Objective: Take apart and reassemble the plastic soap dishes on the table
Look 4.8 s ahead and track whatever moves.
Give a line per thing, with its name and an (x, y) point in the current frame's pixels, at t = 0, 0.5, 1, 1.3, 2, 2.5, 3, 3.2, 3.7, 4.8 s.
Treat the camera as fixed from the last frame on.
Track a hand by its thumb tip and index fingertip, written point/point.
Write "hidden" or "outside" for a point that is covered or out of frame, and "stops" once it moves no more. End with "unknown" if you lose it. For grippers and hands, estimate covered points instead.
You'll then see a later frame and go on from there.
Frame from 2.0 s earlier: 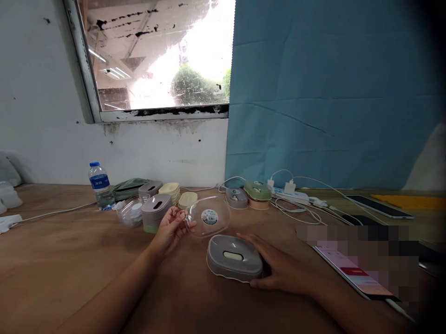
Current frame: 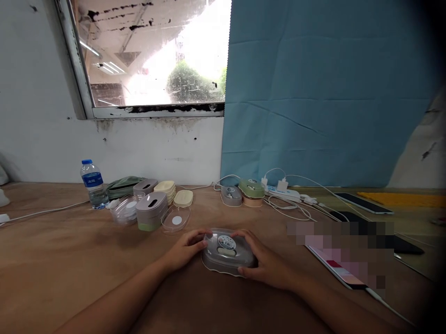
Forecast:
grey slotted soap dish: (228, 254) (230, 253) (225, 185) (229, 186) (232, 189) stops
clear plastic lid with sticker: (228, 246) (229, 245) (225, 181) (229, 183) stops
cream soap dish base: (183, 198) (183, 198) (183, 198) (183, 198) (181, 195) (212, 222) (224, 243) (223, 244) (219, 246) (226, 262)
grey slotted soap dish insert: (151, 203) (151, 203) (151, 203) (151, 203) (151, 203) (151, 203) (151, 203) (151, 203) (155, 203) (228, 243)
left hand: (209, 243)/(214, 234) (198, 236)/(203, 230) (175, 218)/(177, 217) (174, 219)/(176, 219) (178, 229)/(182, 222) (179, 225)/(182, 222) (182, 231)/(187, 225) (183, 235)/(188, 226) (157, 209)/(157, 199) (214, 259)/(220, 250)
right hand: (242, 271)/(232, 238) (249, 278)/(235, 237) (223, 194)/(231, 179) (225, 191)/(235, 181) (187, 203)/(184, 202) (208, 242)/(209, 242) (212, 263)/(214, 260) (216, 267)/(211, 258) (228, 267)/(207, 256) (243, 264)/(230, 222)

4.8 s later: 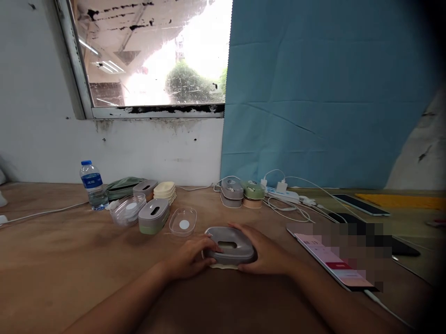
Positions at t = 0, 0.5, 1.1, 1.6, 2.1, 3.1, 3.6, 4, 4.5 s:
cream soap dish base: (227, 264) (226, 262) (221, 277) (218, 283) (217, 283) (216, 284) hidden hidden hidden
grey slotted soap dish insert: (229, 245) (226, 246) (222, 257) (218, 261) (218, 261) (217, 262) (209, 218) (210, 197) (212, 196)
clear plastic lid with sticker: (183, 222) (183, 222) (183, 217) (207, 224) (228, 236) (217, 254) (210, 212) (211, 192) (212, 191)
left hand: (214, 261)/(221, 252) (209, 262)/(217, 249) (187, 222)/(185, 215) (186, 218)/(182, 210) (219, 279)/(218, 288) (191, 279)/(203, 231) (175, 220)/(178, 215) (163, 215)/(165, 208) (168, 220)/(169, 210)
right hand: (243, 266)/(231, 224) (237, 268)/(224, 231) (238, 288)/(222, 234) (225, 256)/(229, 217) (226, 268)/(232, 217) (242, 287)/(215, 245) (213, 232)/(212, 215) (207, 209)/(210, 194) (202, 221)/(196, 207)

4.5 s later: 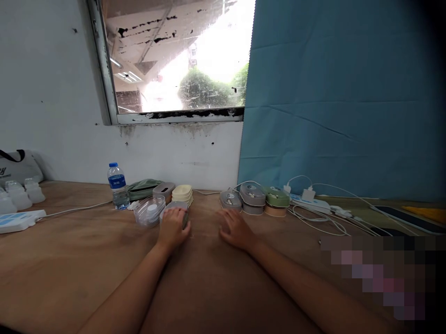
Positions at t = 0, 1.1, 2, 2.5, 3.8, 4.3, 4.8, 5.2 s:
cream soap dish base: (182, 191) (188, 190) (255, 265) (255, 266) (257, 282) stops
grey slotted soap dish insert: (176, 210) (176, 210) (176, 210) (178, 213) (258, 263) stops
clear plastic lid with sticker: (150, 210) (150, 210) (150, 210) (150, 210) (150, 210) (154, 207) (156, 206) (204, 209)
left hand: (189, 224)/(190, 214) (186, 194)/(188, 191) (229, 264)/(237, 250) (182, 221)/(182, 213) (242, 281)/(246, 263) (156, 210)/(153, 203) (156, 205)/(155, 201) (187, 202)/(181, 201)
right hand: (223, 228)/(217, 213) (273, 266)/(264, 259) (271, 274)/(265, 262) (272, 288)/(257, 255) (273, 289)/(254, 243) (293, 244)/(285, 223) unknown

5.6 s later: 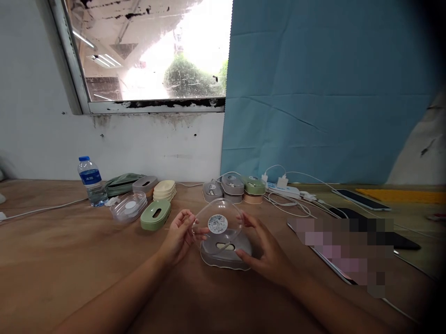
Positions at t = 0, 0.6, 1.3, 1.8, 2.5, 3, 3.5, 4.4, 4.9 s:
grey slotted soap dish insert: (226, 250) (226, 250) (226, 250) (225, 249) (222, 249) (212, 228) (209, 186) (211, 186) (213, 185)
clear plastic lid with sticker: (218, 223) (222, 235) (228, 230) (225, 240) (221, 241) (211, 222) (208, 182) (210, 181) (213, 180)
left hand: (195, 217)/(191, 216) (211, 266)/(213, 229) (199, 239)/(198, 210) (206, 249)/(208, 226) (201, 248)/(207, 228) (178, 215)/(176, 209) (175, 214)/(174, 210) (176, 217)/(177, 214) (197, 224)/(198, 217)
right hand: (238, 248)/(242, 212) (235, 248)/(241, 217) (240, 257)/(241, 216) (241, 259)/(229, 228) (243, 276)/(225, 235) (223, 247)/(216, 217) (203, 190)/(211, 180) (200, 202)/(197, 198) (164, 250)/(159, 248)

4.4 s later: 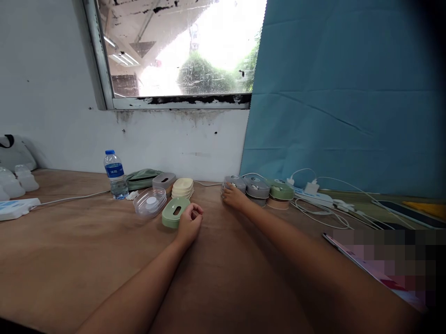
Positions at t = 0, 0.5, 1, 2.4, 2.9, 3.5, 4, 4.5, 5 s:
cream soap dish base: (183, 186) (183, 186) (183, 186) (234, 252) (241, 252) (241, 261) (242, 268) (243, 273) (243, 273)
green slotted soap dish insert: (175, 212) (175, 212) (175, 212) (179, 208) (187, 204) (241, 235) (246, 250) (245, 254) (244, 254)
left hand: (200, 217)/(202, 214) (222, 226)/(222, 219) unknown
right hand: (221, 203)/(218, 198) (191, 251)/(186, 248) (217, 245)/(207, 236) (261, 274)/(241, 239) (268, 278)/(246, 242) (262, 277)/(253, 227) (263, 280)/(251, 240) (265, 283)/(248, 243) (265, 283)/(247, 242)

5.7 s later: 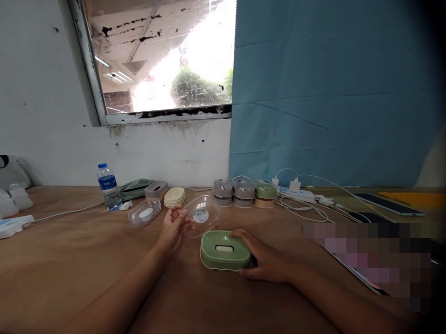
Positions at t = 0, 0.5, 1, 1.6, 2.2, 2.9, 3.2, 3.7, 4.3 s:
cream soap dish base: (224, 268) (225, 268) (225, 268) (225, 268) (225, 268) (230, 273) (229, 279) (230, 283) (200, 250)
green slotted soap dish insert: (225, 250) (226, 251) (226, 251) (226, 251) (226, 251) (229, 255) (230, 258) (230, 262) (199, 232)
clear plastic lid with sticker: (200, 215) (226, 219) (231, 235) (219, 229) (224, 238) (228, 246) (229, 250) (229, 252) (199, 225)
left hand: (187, 211)/(181, 208) (209, 233)/(204, 215) (226, 285)/(216, 215) (210, 231)/(202, 225) (205, 234)/(197, 217) (212, 256)/(216, 237) (210, 263)/(215, 242) (207, 267)/(215, 245) (180, 222)/(181, 221)
right hand: (244, 274)/(231, 237) (232, 259)/(246, 213) (228, 262)/(245, 214) (227, 260)/(241, 214) (239, 258)/(230, 225) (254, 268)/(240, 239) (255, 278)/(240, 243) (258, 290)/(227, 249) (214, 250)/(206, 237)

